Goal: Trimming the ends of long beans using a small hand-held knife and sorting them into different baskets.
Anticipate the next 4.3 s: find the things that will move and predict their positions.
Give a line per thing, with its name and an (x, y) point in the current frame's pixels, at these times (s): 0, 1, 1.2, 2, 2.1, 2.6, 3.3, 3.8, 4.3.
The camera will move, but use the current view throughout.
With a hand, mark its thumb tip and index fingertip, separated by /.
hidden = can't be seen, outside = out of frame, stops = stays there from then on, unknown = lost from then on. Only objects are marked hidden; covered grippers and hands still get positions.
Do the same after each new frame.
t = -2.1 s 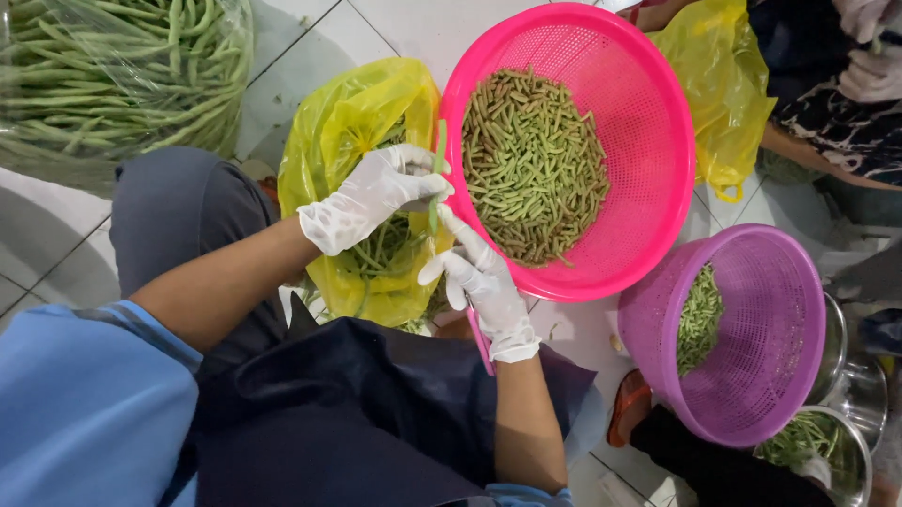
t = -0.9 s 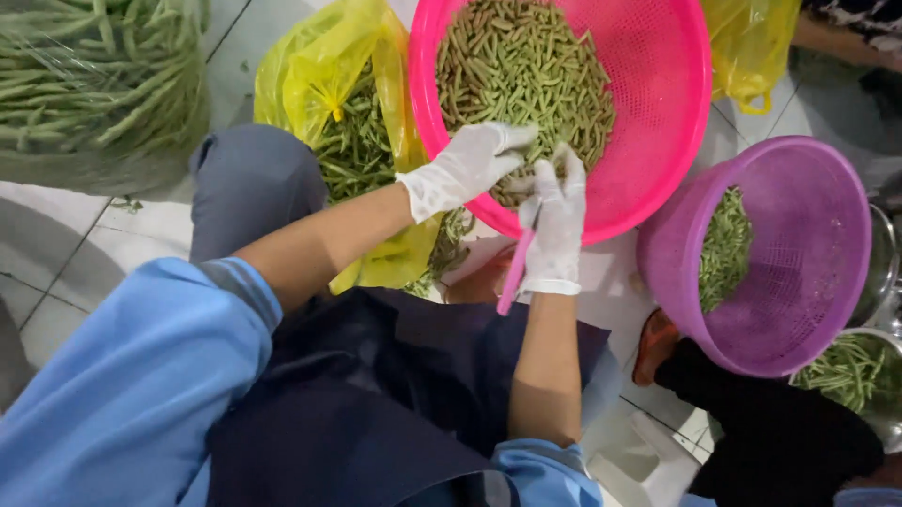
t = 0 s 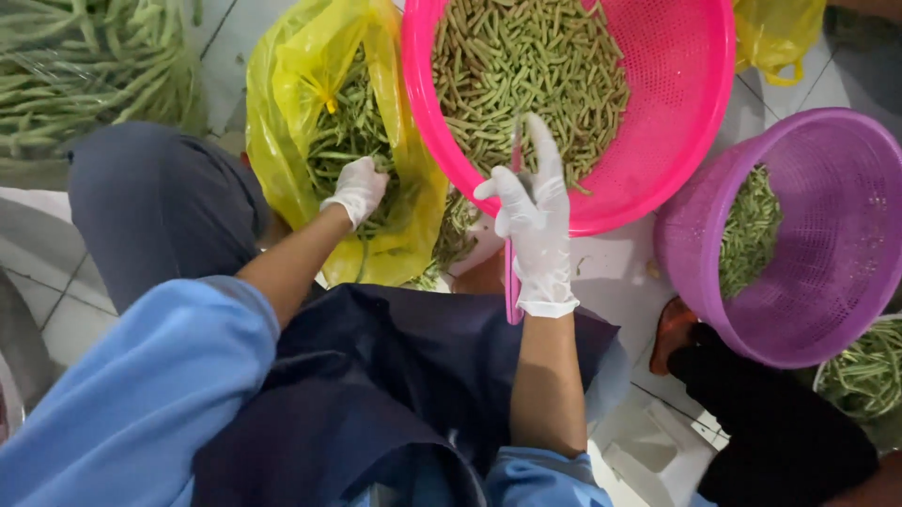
pink-handled knife: (510, 232) (448, 206) (446, 199) (435, 227) (435, 219) (427, 217) (441, 226) (447, 206) (455, 268)
green bean: hidden (413, 175) (418, 176) (368, 88) (372, 91) (373, 95) (394, 120) (401, 138) (374, 95)
left hand: (395, 179)/(387, 177) (421, 177)/(421, 158) (416, 176)/(419, 156) (357, 58)/(358, 63) (363, 64)/(365, 66) (373, 77)/(364, 82) (400, 96)/(405, 88) (407, 131)/(419, 110) (384, 110)/(395, 80)
right hand: (498, 169)/(533, 119) (419, 191)/(433, 140) (420, 181)/(431, 146) (417, 184)/(430, 138) (412, 187)/(432, 132) (405, 203)/(424, 134) (420, 183)/(427, 152) (423, 191)/(434, 150) (424, 220)/(445, 143)

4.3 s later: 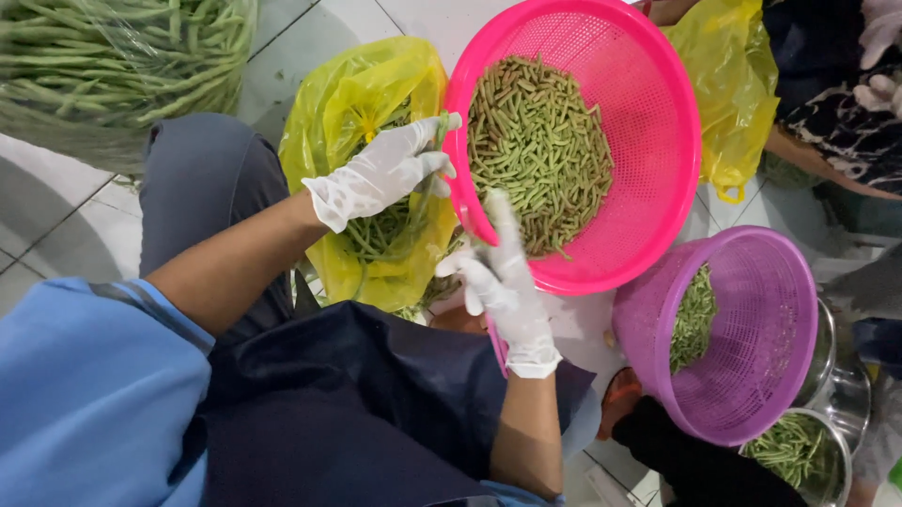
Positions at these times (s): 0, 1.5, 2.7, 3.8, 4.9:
pink-handled knife: (488, 303) (508, 282) (531, 283) (508, 298) (505, 314)
green bean: (438, 145) (524, 212) hidden hidden hidden
green bean: hidden hidden hidden (416, 186) (508, 237)
left hand: (445, 159)/(456, 137) (485, 242)/(518, 213) (498, 185)/(519, 158) (407, 198)/(415, 186) (485, 235)/(516, 217)
right hand: (469, 257)/(496, 197) (523, 217)/(531, 199) (555, 215)/(576, 199) (494, 231)/(521, 194) (510, 246)/(508, 225)

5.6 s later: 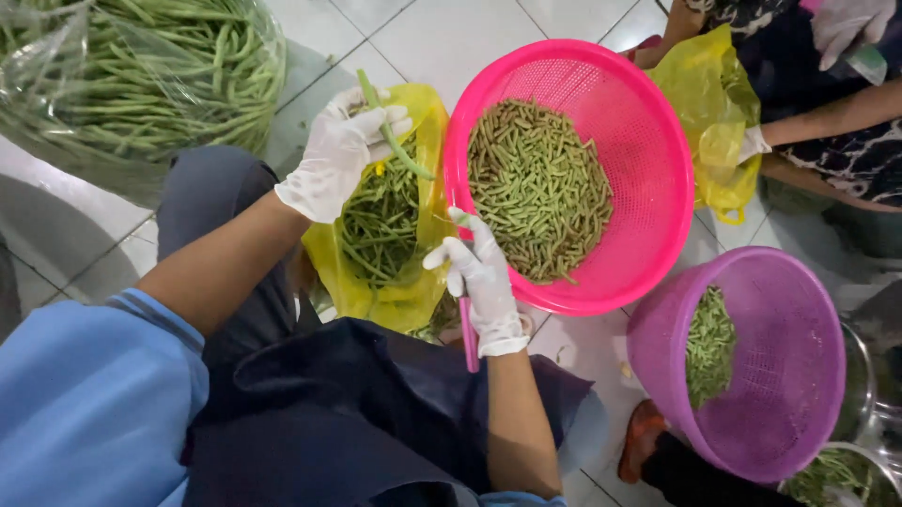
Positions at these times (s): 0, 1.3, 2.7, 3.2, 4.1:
pink-handled knife: (464, 289) (438, 267) (493, 298) (459, 300) (498, 286)
green bean: (388, 134) (405, 152) (357, 102) (382, 119) (513, 208)
left hand: (397, 113)/(385, 102) (426, 171)/(421, 133) (381, 119)/(372, 84) (405, 136)/(404, 115) (481, 239)/(507, 204)
right hand: (450, 239)/(450, 213) (415, 233)/(429, 190) (488, 237)/(479, 236) (436, 261)/(445, 216) (491, 237)/(514, 209)

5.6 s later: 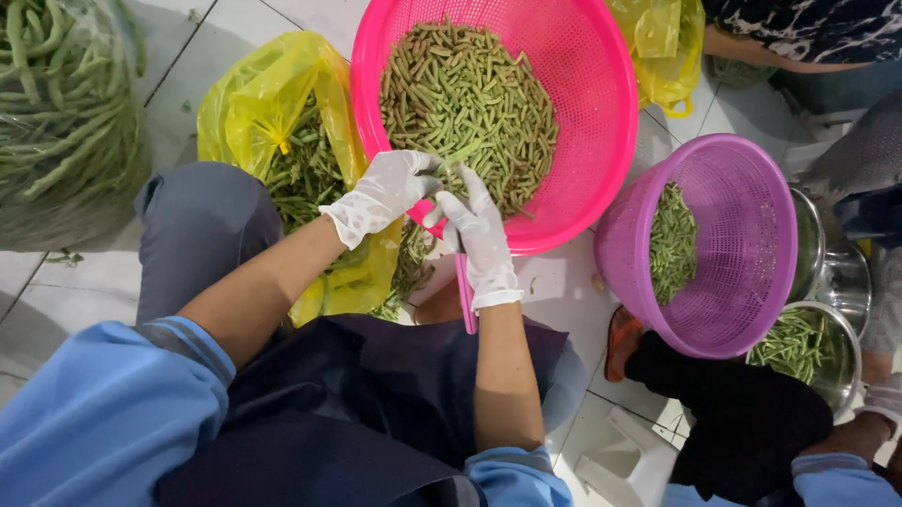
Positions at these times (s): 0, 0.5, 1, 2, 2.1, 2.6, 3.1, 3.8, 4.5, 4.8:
pink-handled knife: (459, 256) (464, 252) (466, 252) (412, 266) (405, 264) (398, 271) (415, 270) (379, 246) (410, 272) (418, 284)
green bean: hidden hidden hidden (355, 181) (367, 185) (366, 196) (318, 152) (363, 183) (348, 182) (337, 167)
left hand: (436, 179)/(441, 161) (445, 181)/(454, 152) (332, 201)/(335, 200) (355, 197)/(355, 191) (363, 200)/(365, 188) (369, 221)/(369, 209) (332, 163)/(332, 149) (345, 164)/(341, 166) (351, 172)/(359, 163) (340, 160)/(344, 146)
right hand: (444, 194)/(459, 162) (459, 179)/(473, 157) (452, 194)/(484, 157) (377, 235)/(384, 195) (372, 232)/(381, 191) (361, 231)/(372, 198) (395, 202)/(394, 191) (340, 232)/(359, 179) (393, 209)/(393, 184) (383, 231)/(384, 185)

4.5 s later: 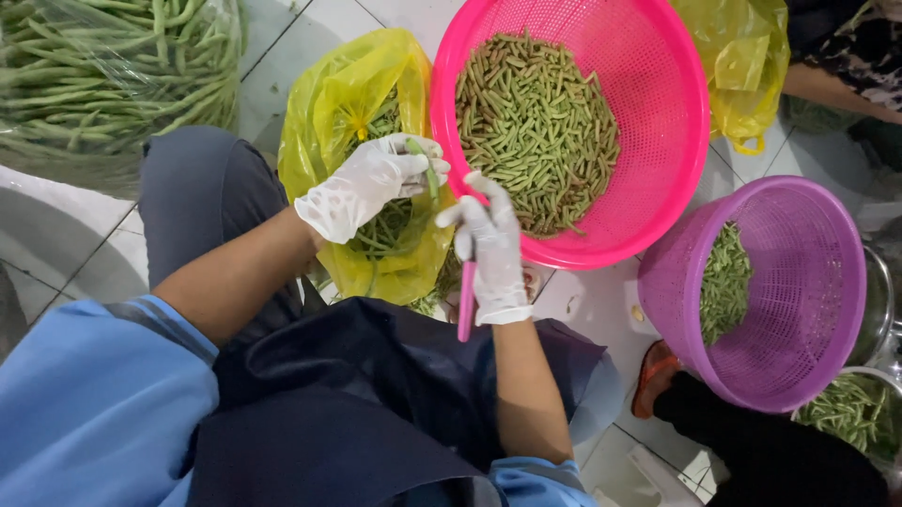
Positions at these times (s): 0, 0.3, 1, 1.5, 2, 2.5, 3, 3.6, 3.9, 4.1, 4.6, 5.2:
pink-handled knife: (469, 263) (477, 275) (452, 248) (472, 264) (489, 256) (488, 252) (499, 263) (515, 274) (503, 293) (502, 291) (480, 260) (463, 264)
green bean: (427, 169) (421, 154) (428, 168) (430, 189) (460, 116) hidden hidden hidden hidden hidden hidden hidden
green bean: hidden hidden hidden hidden hidden hidden hidden (407, 174) (442, 218) (452, 224) (439, 208) (386, 156)
left hand: (431, 160)/(440, 153) (425, 147)/(431, 135) (430, 144)/(439, 149) (438, 169)/(454, 163) (465, 135)/(473, 112) (378, 198)/(378, 203) (375, 194)/(379, 199) (404, 194)/(412, 165) (446, 236)/(448, 199) (444, 243)/(452, 210) (433, 230)/(445, 194) (404, 159)/(401, 127)
right hand: (464, 201)/(467, 177) (453, 220)/(458, 177) (425, 228)/(439, 171) (456, 211)/(465, 169) (462, 245)/(458, 200) (458, 257)/(465, 206) (470, 244)/(473, 187) (493, 257)/(489, 201) (478, 259)/(489, 200) (476, 256)/(489, 199) (456, 239)/(467, 188) (457, 197)/(444, 168)

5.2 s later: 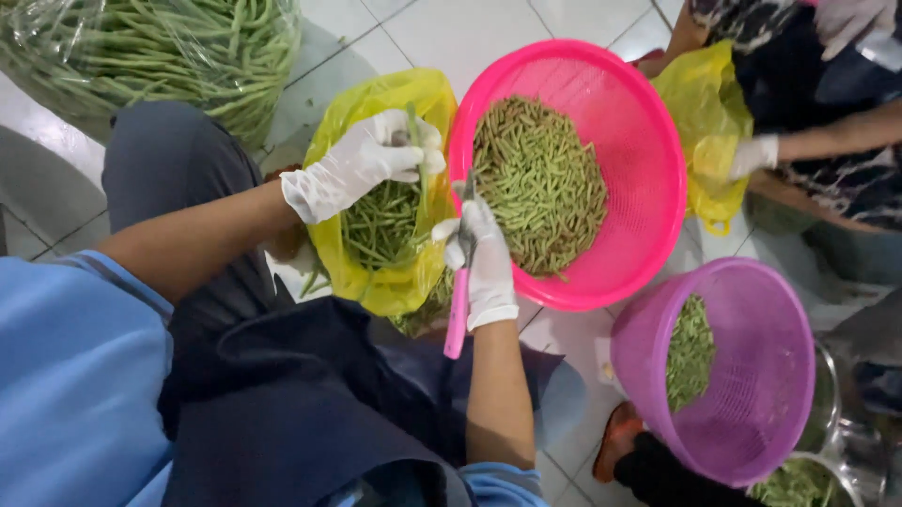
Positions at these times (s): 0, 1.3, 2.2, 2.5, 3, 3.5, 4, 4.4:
pink-handled knife: (462, 268) (449, 252) (452, 262) (462, 260) (543, 273) (527, 253) (501, 267) (480, 270)
green bean: (419, 155) (425, 161) (452, 185) (467, 188) hidden hidden hidden hidden
green bean: hidden hidden hidden hidden hidden hidden (433, 188) (453, 206)
left hand: (434, 160)/(436, 135) (439, 171)/(445, 153) (451, 198)/(449, 183) (445, 216)/(455, 194) (483, 174)/(490, 167) (386, 217)/(386, 220) (432, 196)/(431, 196) (458, 206)/(466, 203)
right hand: (468, 206)/(460, 182) (446, 199)/(447, 181) (437, 215)/(459, 182) (449, 214)/(471, 183) (568, 212)/(599, 200) (528, 210)/(568, 190) (493, 215)/(508, 189) (467, 221)/(481, 187)

